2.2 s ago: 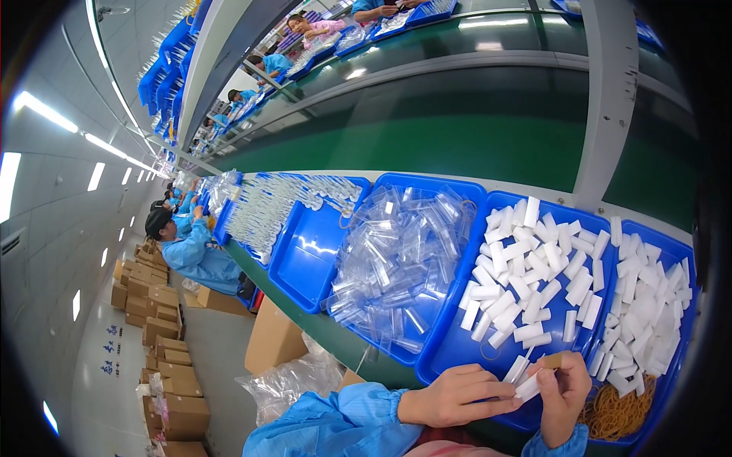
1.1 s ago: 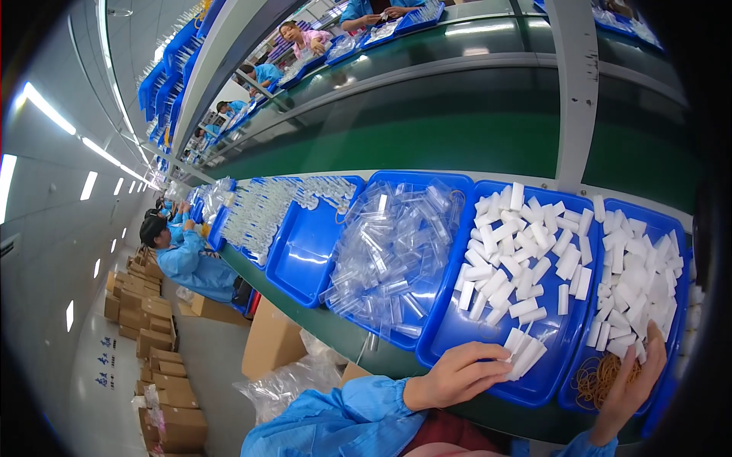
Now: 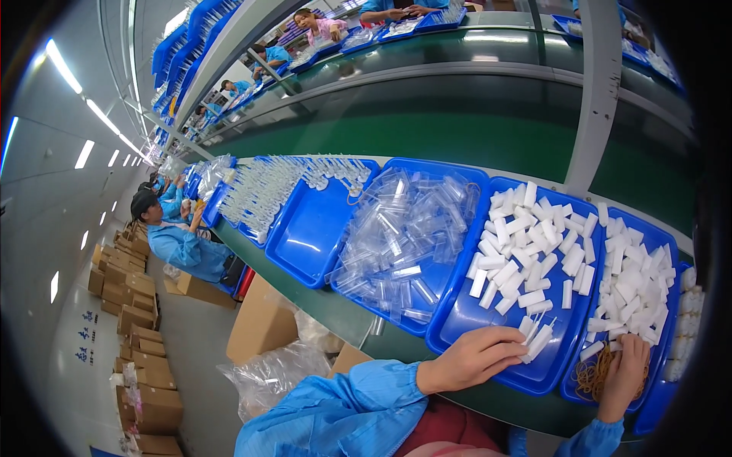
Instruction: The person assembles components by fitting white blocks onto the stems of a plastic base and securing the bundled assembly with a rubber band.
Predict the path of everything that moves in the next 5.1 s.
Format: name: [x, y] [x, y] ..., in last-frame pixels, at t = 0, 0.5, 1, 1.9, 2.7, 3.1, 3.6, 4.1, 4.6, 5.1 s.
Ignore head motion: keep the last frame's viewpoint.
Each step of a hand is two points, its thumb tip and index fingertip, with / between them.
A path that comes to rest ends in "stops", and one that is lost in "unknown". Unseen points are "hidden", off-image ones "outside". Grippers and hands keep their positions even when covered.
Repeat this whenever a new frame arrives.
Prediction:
stemmed plastic base with white blocks: [534, 339] [532, 339] [522, 343] [510, 343] [511, 344] [500, 350] [427, 293] [392, 291] [453, 326] [467, 332]
white wedge block: hidden [630, 345] [580, 322] [513, 353] [510, 358] [498, 362] hidden hidden hidden hidden
clear plastic sleeve: hidden hidden hidden hidden hidden hidden hidden hidden [489, 319] [502, 328]
left hand: [515, 360]/[524, 345] [516, 361]/[524, 347] [496, 368]/[520, 363] [486, 365]/[504, 359] [493, 360]/[502, 325] [489, 375]/[502, 348] [429, 320]/[415, 300] [401, 312]/[388, 293] [452, 348]/[450, 326] [461, 348]/[464, 327]
right hand: [623, 355]/[627, 341] [629, 352]/[637, 343] [586, 319]/[594, 294] [517, 347]/[521, 335] [509, 365]/[525, 340] [502, 372]/[520, 342] [492, 317]/[501, 292] [441, 286]/[431, 269] [498, 321]/[516, 294] [495, 336]/[520, 320]

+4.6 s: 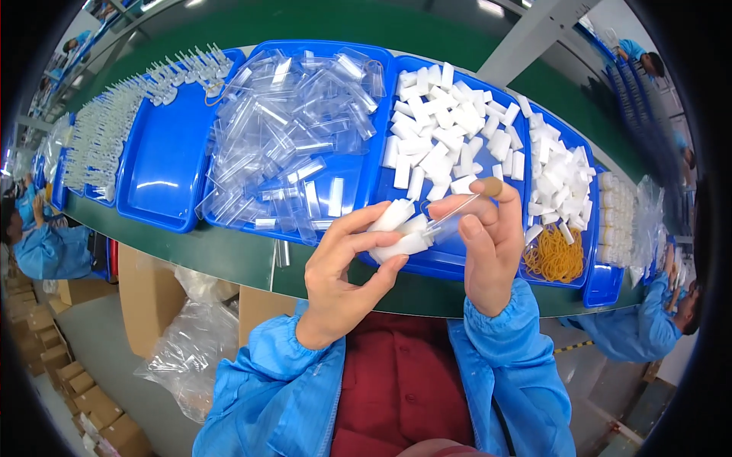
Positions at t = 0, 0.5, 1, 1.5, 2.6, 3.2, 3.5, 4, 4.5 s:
stemmed plastic base with white blocks: [399, 232] [416, 235] [416, 235] [431, 246] [274, 208] [402, 237] [418, 235] stops
clear plastic sleeve: [451, 215] [461, 224] [452, 230] [438, 255] hidden hidden hidden hidden hidden
clear plastic sleeve: hidden hidden hidden hidden hidden [449, 218] [463, 223] stops
left hand: [403, 259]/[397, 233] [412, 257]/[412, 231] [417, 263]/[423, 237] [402, 269]/[406, 243] [286, 227]/[269, 203] [404, 264]/[405, 236] [419, 261]/[421, 236] [417, 252]/[418, 230] [415, 249]/[416, 230]
right hand: [468, 216]/[475, 182] [457, 235]/[478, 212] [454, 239]/[463, 208] [456, 247]/[465, 216] [350, 199]/[340, 191] [463, 218]/[464, 172] [465, 224]/[475, 186] [472, 222]/[480, 197] [459, 230]/[477, 209]

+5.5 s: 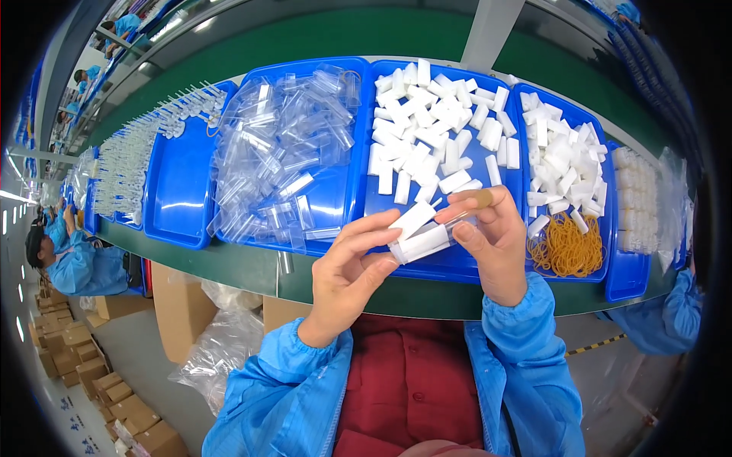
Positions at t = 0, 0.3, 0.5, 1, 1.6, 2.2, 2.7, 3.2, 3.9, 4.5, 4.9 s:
stemmed plastic base with white blocks: [417, 234] [413, 242] [405, 252] [279, 217] [245, 226] [346, 231] [399, 236] [401, 233] [404, 241] [414, 247] [417, 254]
clear plastic sleeve: [424, 242] [422, 256] [422, 265] hidden hidden hidden hidden hidden hidden hidden hidden
clear plastic sleeve: hidden hidden hidden hidden hidden [400, 191] [432, 229] [437, 241] [433, 245] [425, 261] [424, 271]
left hand: [400, 264]/[399, 234] [402, 275]/[400, 244] [399, 273]/[389, 232] [290, 244]/[269, 222] [252, 244]/[232, 229] [347, 255]/[335, 229] [393, 255]/[391, 231] [398, 247]/[396, 228] [401, 259]/[405, 238] [389, 273]/[387, 248] [393, 279]/[387, 248]
right hand: [453, 226]/[462, 200] [426, 260]/[437, 227] [426, 274]/[437, 242] [376, 208]/[362, 192] [318, 235]/[298, 228] [407, 195]/[396, 177] [438, 236]/[438, 210] [429, 251]/[437, 232] [432, 253]/[431, 236] [435, 261]/[447, 232] [425, 278]/[443, 251]

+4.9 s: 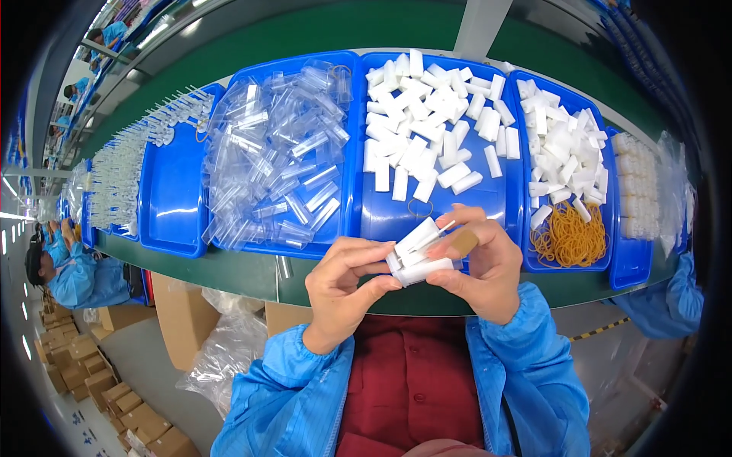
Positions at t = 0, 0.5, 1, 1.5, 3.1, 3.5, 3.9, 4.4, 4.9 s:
stemmed plastic base with white blocks: [419, 254] [419, 249] [413, 236] [418, 238] [353, 248] [385, 246] [399, 250] [405, 247] [418, 247]
clear plastic sleeve: hidden hidden hidden hidden [396, 207] [428, 239] [438, 247] [442, 241] [430, 253]
left hand: [396, 279]/[388, 248] [399, 283]/[387, 252] [397, 271]/[391, 249] [399, 269]/[389, 240] [353, 273]/[342, 248] [387, 268]/[381, 245] [399, 261]/[396, 248] [410, 266]/[410, 239] [398, 278]/[411, 251]
right hand: [428, 278]/[445, 250] [452, 251]/[466, 206] [437, 254]/[448, 204] [433, 261]/[440, 234] [386, 201]/[402, 171] [411, 234]/[446, 213] [415, 249]/[453, 227] [425, 241]/[453, 217] [435, 235]/[459, 215]

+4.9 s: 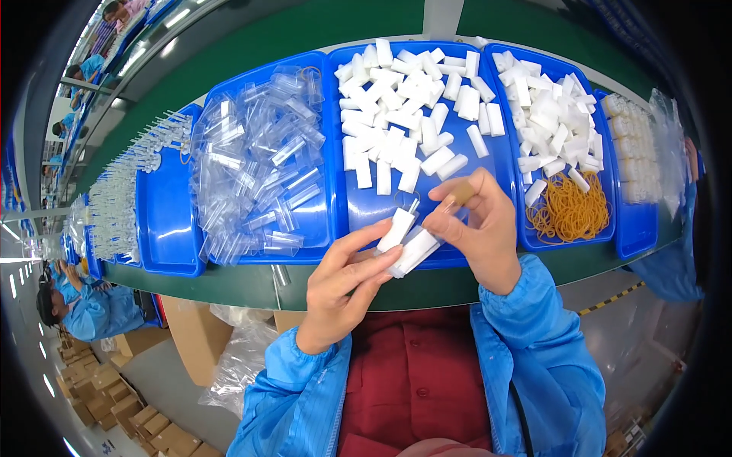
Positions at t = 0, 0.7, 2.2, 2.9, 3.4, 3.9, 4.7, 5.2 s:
stemmed plastic base with white blocks: [407, 241] [415, 244] [346, 243] [371, 241] [376, 243] [383, 244] [400, 244] [394, 263]
clear plastic sleeve: hidden hidden [372, 215] [395, 232] [414, 246] [415, 245] [415, 252] hidden
left hand: [391, 274]/[399, 246] [404, 282]/[393, 240] [350, 268]/[343, 237] [375, 265]/[371, 238] [383, 261]/[381, 246] [394, 266]/[393, 236] [379, 282]/[369, 242] [412, 291]/[404, 236]
right hand: [422, 226]/[446, 203] [423, 270]/[436, 225] [366, 225]/[371, 179] [401, 228]/[406, 194] [402, 253]/[415, 221] [412, 253]/[415, 226] [412, 263]/[416, 225] [410, 278]/[400, 241]

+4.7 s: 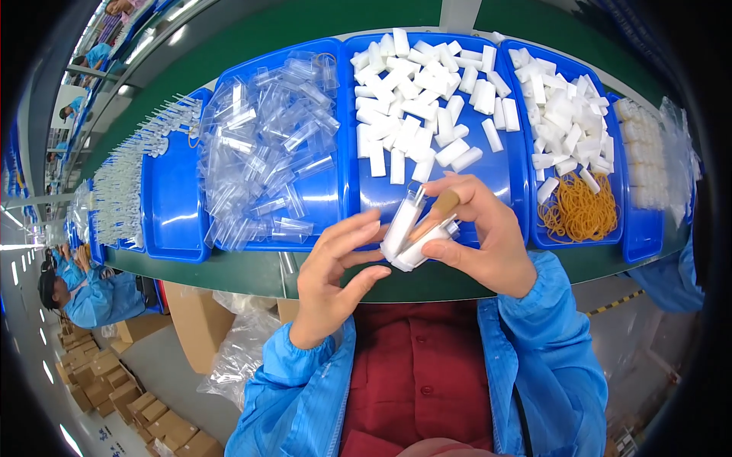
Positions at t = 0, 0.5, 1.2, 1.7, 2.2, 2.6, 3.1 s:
stemmed plastic base with white blocks: [414, 234] [407, 253] [460, 262] [429, 241] [400, 239] [393, 229] [389, 218]
yellow rubber band: hidden hidden hidden hidden [580, 182] [565, 177] hidden
left hand: [390, 272]/[382, 231] [424, 282]/[417, 226] [479, 284]/[488, 266] [472, 268]/[454, 236] [455, 249]/[439, 234] [453, 235]/[432, 221] [440, 227]/[420, 216]
right hand: [426, 254]/[431, 215] [423, 269]/[415, 231] [467, 302]/[471, 233] [579, 198]/[584, 191] [586, 190]/[592, 183] [571, 178]/[566, 174] [508, 193]/[501, 200]

